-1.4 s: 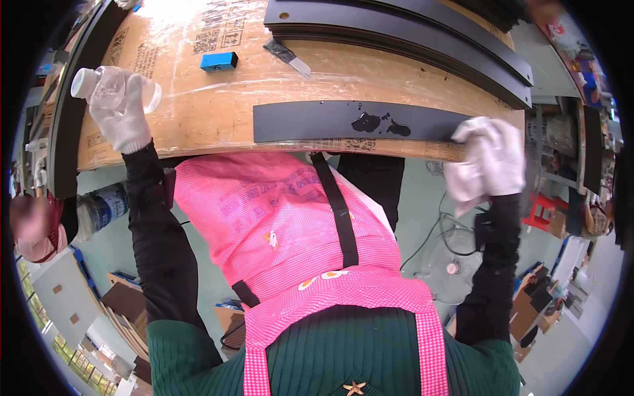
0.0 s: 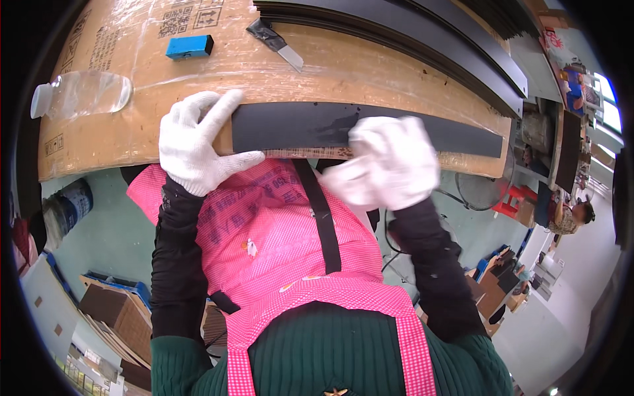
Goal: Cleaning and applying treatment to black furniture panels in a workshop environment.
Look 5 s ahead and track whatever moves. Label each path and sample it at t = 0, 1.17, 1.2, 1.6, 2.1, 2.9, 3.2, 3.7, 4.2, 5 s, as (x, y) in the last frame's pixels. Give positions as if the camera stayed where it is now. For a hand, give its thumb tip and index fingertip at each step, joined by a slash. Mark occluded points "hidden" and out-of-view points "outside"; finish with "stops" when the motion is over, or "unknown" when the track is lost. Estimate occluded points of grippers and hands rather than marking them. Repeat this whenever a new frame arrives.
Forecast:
white wiping cloth: (362, 166) (297, 145) (303, 154) (298, 139) (270, 137) (312, 138) (377, 141) (298, 153) (294, 134) (404, 136)
long black panel: (386, 121) (389, 127) (392, 128) (390, 128) (379, 126) (397, 126) (366, 119) (381, 121) (390, 119) (365, 119)
left hand: (244, 153)/(236, 97) (253, 151)/(242, 98) (251, 152)/(241, 98) (256, 149)/(242, 99) (251, 148)/(239, 97) (258, 145)/(243, 97) (243, 152)/(232, 101) (237, 145)/(228, 100) (232, 136)/(224, 95) (221, 148)/(213, 102)
right hand: (371, 149)/(360, 138) (300, 143)/(300, 129) (298, 154)/(297, 138) (301, 127)/(299, 116) (272, 131)/(276, 117) (327, 87)/(333, 89) (395, 108)/(401, 110) (300, 139)/(311, 143) (236, 125)/(242, 116) (422, 113)/(424, 115)

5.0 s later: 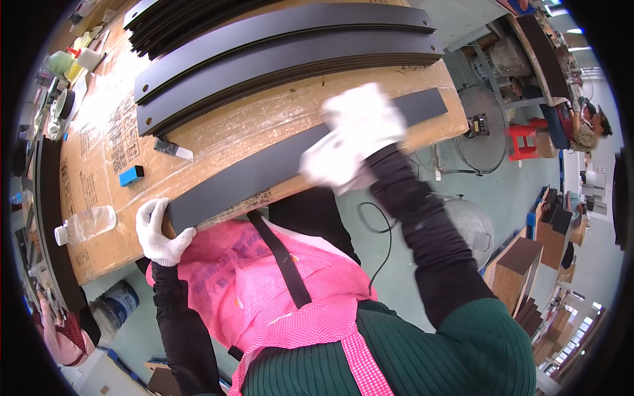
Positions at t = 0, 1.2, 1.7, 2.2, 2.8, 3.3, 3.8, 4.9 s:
white wiping cloth: (335, 150) (377, 140) (407, 127) (419, 145) (451, 127) (412, 139) (440, 131) (407, 141)
right hand: (339, 120)/(344, 120) (390, 117)/(395, 118) (425, 110)/(428, 108) (435, 110)/(440, 109) (458, 105)/(459, 102) (411, 98)/(420, 92) (451, 89)/(455, 91) (401, 95)/(406, 92)

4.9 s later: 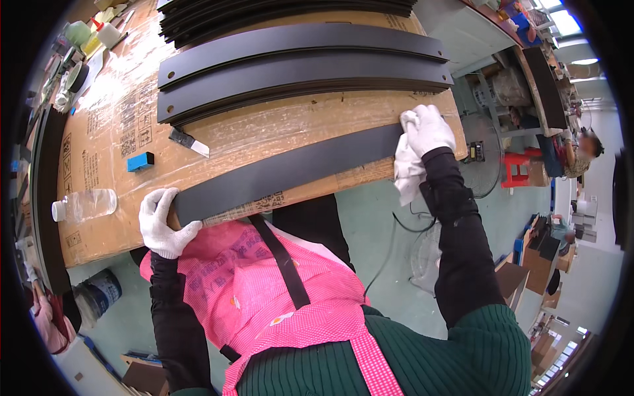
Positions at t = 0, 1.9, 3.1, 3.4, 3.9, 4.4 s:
white wiping cloth: (408, 161) (233, 192) (212, 217) (228, 216) (222, 216) (363, 181)
long black panel: (305, 163) (301, 162) (282, 171) (281, 176) (282, 172) (289, 169)
left hand: (192, 223)/(175, 191) (200, 216)/(179, 186) (207, 220)/(179, 183) (207, 220)/(180, 185) (206, 220)/(181, 185) (202, 225)/(177, 189)
right hand: (407, 119)/(411, 117) (219, 187)/(218, 179) (203, 206)/(193, 201) (212, 209)/(206, 206) (218, 218)/(207, 212) (363, 152)/(357, 136)

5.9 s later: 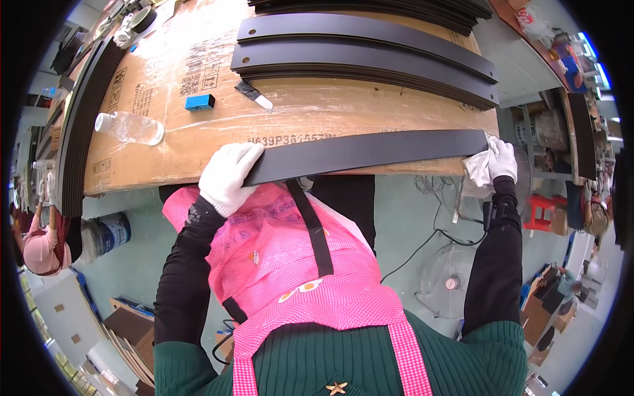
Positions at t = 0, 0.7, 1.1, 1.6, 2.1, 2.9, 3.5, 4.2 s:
white wiping cloth: (478, 166) (282, 178) (385, 147) (295, 158) (493, 166) (466, 135) (466, 143) (469, 144)
long black panel: (367, 149) (372, 139) (345, 144) (347, 146) (336, 150) (348, 144) (344, 141) (340, 142)
left hand: (257, 181)/(263, 143) (258, 185)/(245, 149) (247, 191)/(237, 156) (201, 189)/(195, 153) (199, 185)/(195, 148) stops
right hand: (496, 147)/(499, 143) (293, 174)/(279, 142) (398, 120)/(390, 106) (313, 147)/(309, 132) (510, 151)/(516, 148) (470, 134)/(471, 132) (467, 143)/(468, 140) (468, 141)/(471, 136)

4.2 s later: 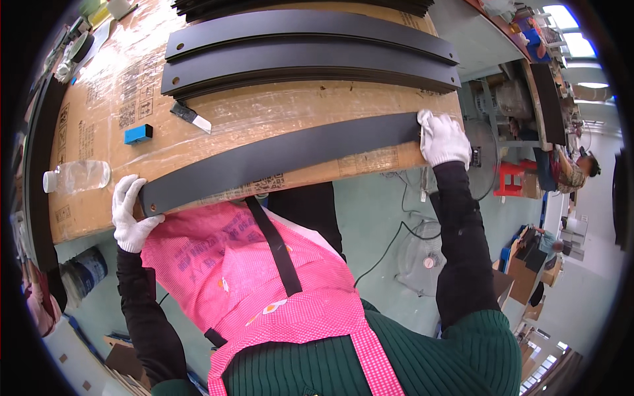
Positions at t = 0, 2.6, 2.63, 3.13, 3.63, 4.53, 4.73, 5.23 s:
white wiping cloth: (426, 129) (426, 126) (426, 123) (429, 123) (433, 123) (436, 112) stops
long black panel: (284, 151) (317, 63) (322, 37) outside outside hidden hidden hidden
long black panel: (315, 23) (315, 23) (315, 23) (315, 23) (315, 23) (273, 113) (243, 121) (249, 124)
left hand: (156, 220)/(142, 182) (282, 102)/(291, 32) (287, 79)/(300, 4) outside outside (242, 153)/(215, 104) (210, 173)/(184, 128) (214, 165)/(197, 126)
right hand: (425, 126)/(427, 120) (426, 128)/(433, 126) (425, 127)/(432, 125) (428, 128)/(434, 125) (431, 129)/(440, 126) (438, 109)/(446, 110) (439, 109)/(446, 110) (439, 101)/(441, 98)

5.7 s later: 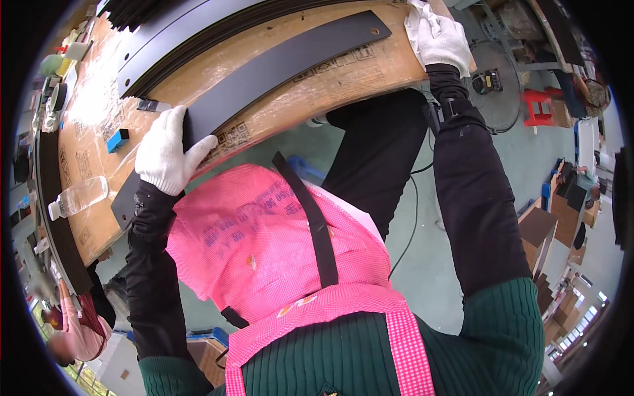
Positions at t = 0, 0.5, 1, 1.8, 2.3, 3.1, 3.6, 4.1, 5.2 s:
white wiping cloth: (418, 22) (434, 30) (265, 89) (350, 50) (412, 34) (221, 124) (305, 69) (284, 88) (289, 86)
long black panel: (233, 94) (257, 94) (257, 107) (262, 100) (262, 102) (244, 104) (276, 94) (265, 101) (270, 97)
left hand: (206, 140)/(181, 107) (229, 137)/(207, 99) (222, 146)/(198, 103) (218, 146)/(195, 117) (229, 141)/(204, 109) (163, 198)/(140, 168) (195, 180)/(167, 147) (194, 182)/(163, 146) (195, 192)/(148, 148)
right hand: (420, 18)/(431, 17) (438, 22)/(447, 29) (248, 80)/(238, 77) (346, 41)/(336, 35) (409, 27)/(411, 18) (206, 119)/(212, 112) (295, 58)/(304, 58) (270, 77)/(282, 73) (263, 70)/(270, 66)

